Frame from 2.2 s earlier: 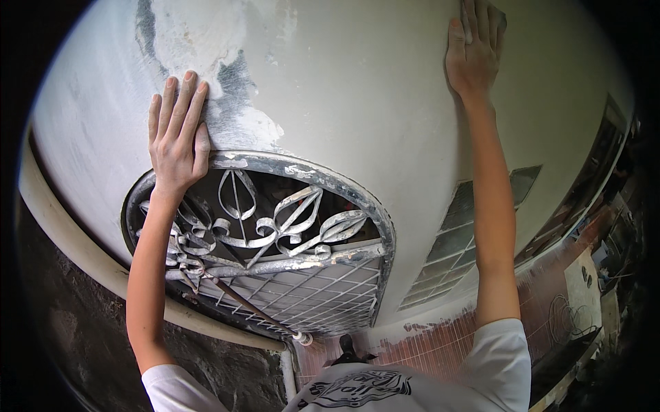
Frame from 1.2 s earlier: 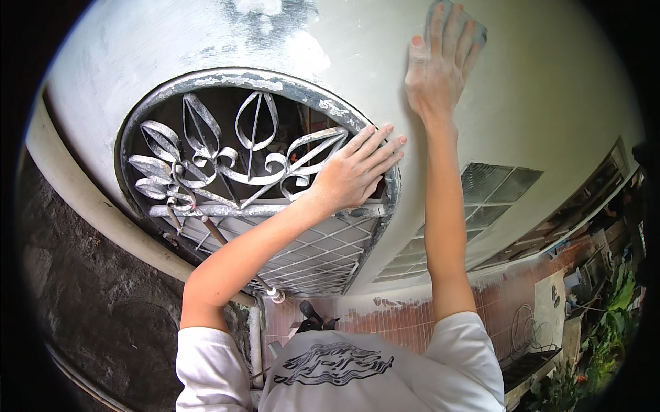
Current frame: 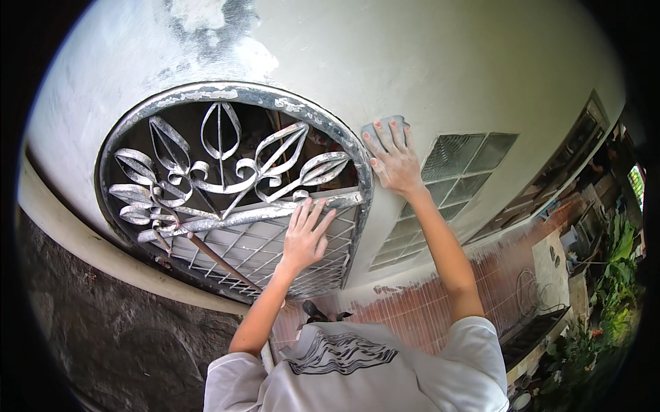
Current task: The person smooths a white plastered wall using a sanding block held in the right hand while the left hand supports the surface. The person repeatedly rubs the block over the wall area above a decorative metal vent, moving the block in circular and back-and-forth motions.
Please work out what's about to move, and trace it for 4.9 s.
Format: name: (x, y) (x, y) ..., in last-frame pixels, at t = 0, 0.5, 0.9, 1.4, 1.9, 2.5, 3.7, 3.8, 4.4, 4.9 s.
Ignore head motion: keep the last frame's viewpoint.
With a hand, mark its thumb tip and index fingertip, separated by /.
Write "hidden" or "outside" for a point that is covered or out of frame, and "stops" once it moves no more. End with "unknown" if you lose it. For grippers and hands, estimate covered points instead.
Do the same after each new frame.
blue-gray sanding pad: (386, 134) (426, 92) (374, 202) (365, 263) (432, 137) (410, 15) (334, 1) (332, 7) (256, 48) outside
left hand: (319, 236)/(329, 212) (254, 333)/(240, 324) (298, 262)/(302, 255) (372, 268)/(371, 263) (405, 157)/(444, 144) (395, 55)/(428, 44) (304, 31)/(350, 9) (301, 34)/(347, 7) (225, 70)/(265, 55) (322, 22)/outside
right hand: (372, 157)/(365, 130) (396, 112)/(413, 83) (377, 209)/(369, 197) (372, 261)/(363, 257) (399, 244)/(386, 237) (380, 265)/(371, 258) (392, 306)/(386, 299) (394, 309)/(387, 302) (397, 308)/(391, 301) (385, 289)/(378, 285)

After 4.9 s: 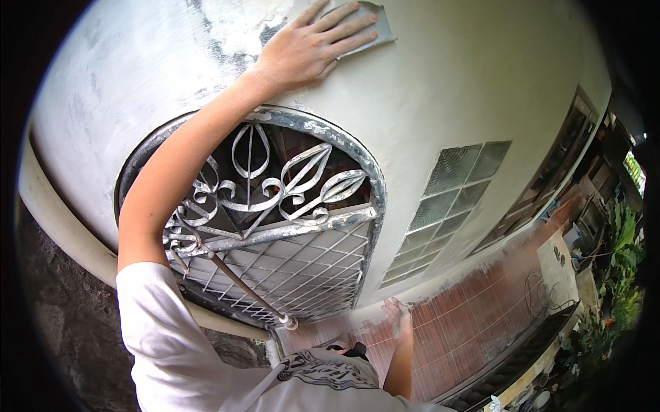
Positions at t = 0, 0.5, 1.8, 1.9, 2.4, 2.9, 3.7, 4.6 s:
blue-gray sanding pad: (363, 27) (340, 82) (409, 166) (408, 118) (311, 63) (280, 54) (408, 15) outside
left hand: (338, 53)/(378, 32) (307, 102)/(352, 94) (313, 231)/(313, 212) (303, 232)/(306, 215) (300, 242)/(305, 229) (285, 254)/(290, 243) (269, 224)/(275, 208) outside
right hand: (400, 301)/(392, 297) (402, 291)/(395, 289) (399, 173)/(405, 155) (399, 123)/(407, 97) (283, 103)/(273, 65) (259, 96)/(247, 58) (375, 19)/outside outside

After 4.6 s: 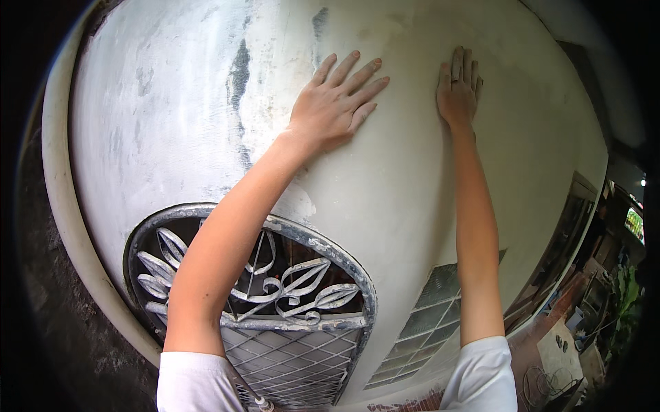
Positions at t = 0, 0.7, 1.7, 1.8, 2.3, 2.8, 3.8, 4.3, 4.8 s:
blue-gray sanding pad: (461, 72) (414, 35) (430, 12) (432, 10) (499, 60) (442, 42) (356, 140) (321, 152) (419, 203)
left hand: (371, 105)/(387, 79) (330, 70)/(342, 40) (325, 73)/(338, 40) (324, 74)/(337, 40) (321, 76)/(335, 43) (349, 158)/(371, 125) (252, 183)/(279, 167) (222, 156)/(241, 130) (208, 170)/(214, 138)
right hand: (445, 65)/(460, 48) (393, 42)/(395, 14) unknown

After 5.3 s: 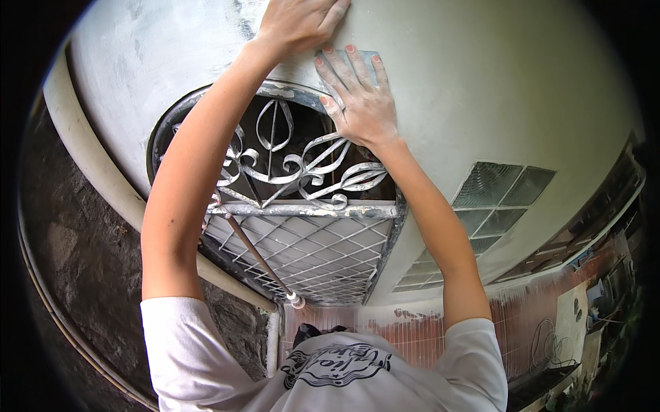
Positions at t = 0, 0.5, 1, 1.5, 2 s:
blue-gray sanding pad: (350, 70) (401, 125) (447, 144) (443, 168) (430, 137)
left hand: (343, 2)/outside (387, 28)/(422, 15) outside outside (355, 14)/outside
right hand: (321, 96)/(317, 62) (376, 144)/(374, 114) (422, 147)/(445, 125) (423, 170)/(443, 148) (402, 151)/(411, 122)

